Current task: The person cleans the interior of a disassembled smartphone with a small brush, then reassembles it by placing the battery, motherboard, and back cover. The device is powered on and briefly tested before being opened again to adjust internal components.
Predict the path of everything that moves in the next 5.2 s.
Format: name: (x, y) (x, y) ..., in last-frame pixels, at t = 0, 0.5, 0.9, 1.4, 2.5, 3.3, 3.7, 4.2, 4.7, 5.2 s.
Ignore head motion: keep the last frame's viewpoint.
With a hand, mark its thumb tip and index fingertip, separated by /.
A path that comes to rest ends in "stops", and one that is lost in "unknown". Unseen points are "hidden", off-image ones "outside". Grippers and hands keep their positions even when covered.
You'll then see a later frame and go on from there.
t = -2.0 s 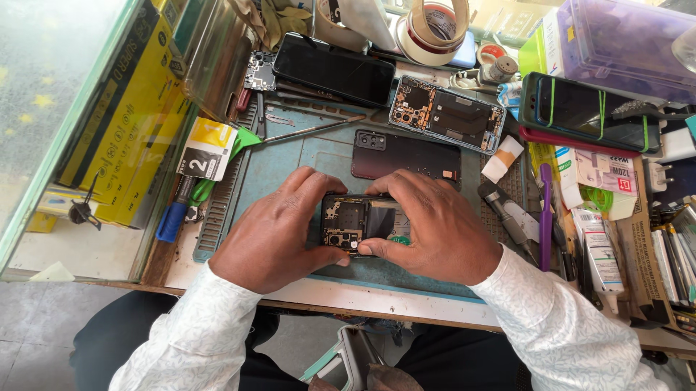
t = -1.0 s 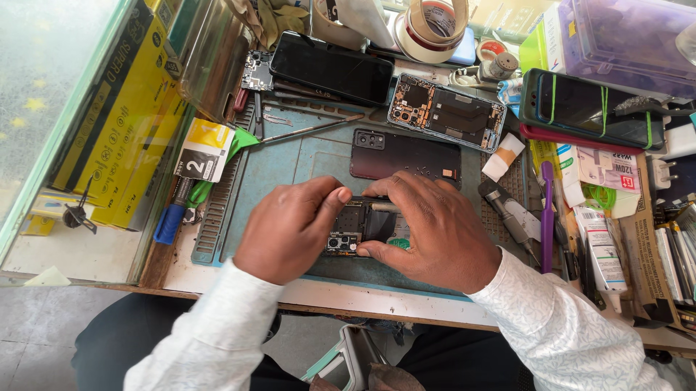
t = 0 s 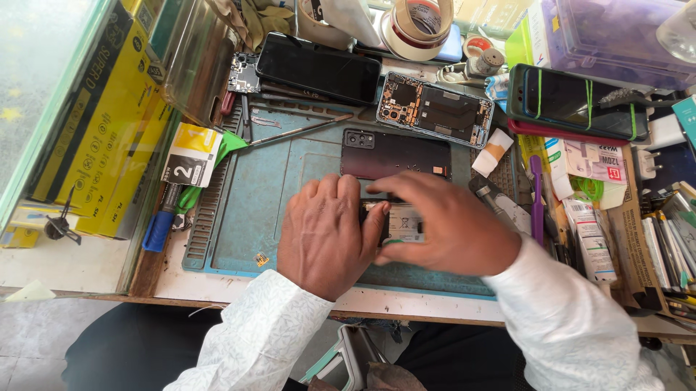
black smartphone with its back removed and a white battery: (372, 225) (382, 223) (374, 215) (368, 208) (357, 201) (353, 211) (351, 222) (364, 215) stops
left hand: (383, 205)/(353, 202) (372, 198)/(336, 206) (360, 189)/(322, 201) (351, 185)/(314, 203) (336, 178)/(303, 198) (344, 178)/(311, 208) (330, 159)/(338, 177) (351, 230)/(360, 209) (354, 220)/(360, 206) (358, 222)/(355, 215)
right hand: (382, 254)/(376, 186) (428, 182)/(417, 203) (425, 180)/(411, 199) (432, 175)/(411, 206) (404, 213)/(412, 236) (376, 250)/(366, 211) (371, 246)/(364, 226) (384, 226)/(379, 204) (381, 221)/(381, 191) (381, 223)/(384, 205)

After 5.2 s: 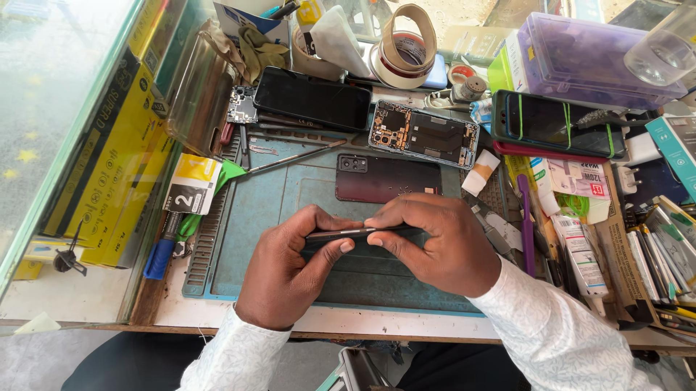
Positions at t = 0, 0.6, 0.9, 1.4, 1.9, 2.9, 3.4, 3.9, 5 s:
black smartphone with its back removed and a white battery: (357, 234) (360, 234) (363, 242) (365, 238) (367, 250) (398, 218) (370, 211) (366, 212) (360, 206)
left hand: (351, 243)/(347, 237) (346, 245)/(356, 222) (353, 254)/(362, 227) (355, 249)/(356, 227) (369, 260)/(368, 244) (421, 244)/(337, 126) (339, 200)/(318, 173) (338, 198)/(318, 180) (317, 187)/(316, 177)
right hand: (373, 243)/(375, 226) (369, 245)/(373, 218) (370, 251)/(379, 234) (371, 254)/(379, 227) (375, 259)/(388, 246) (419, 226)/(407, 208) (401, 229)/(386, 205) (380, 234)/(392, 207) (379, 225)/(392, 202)

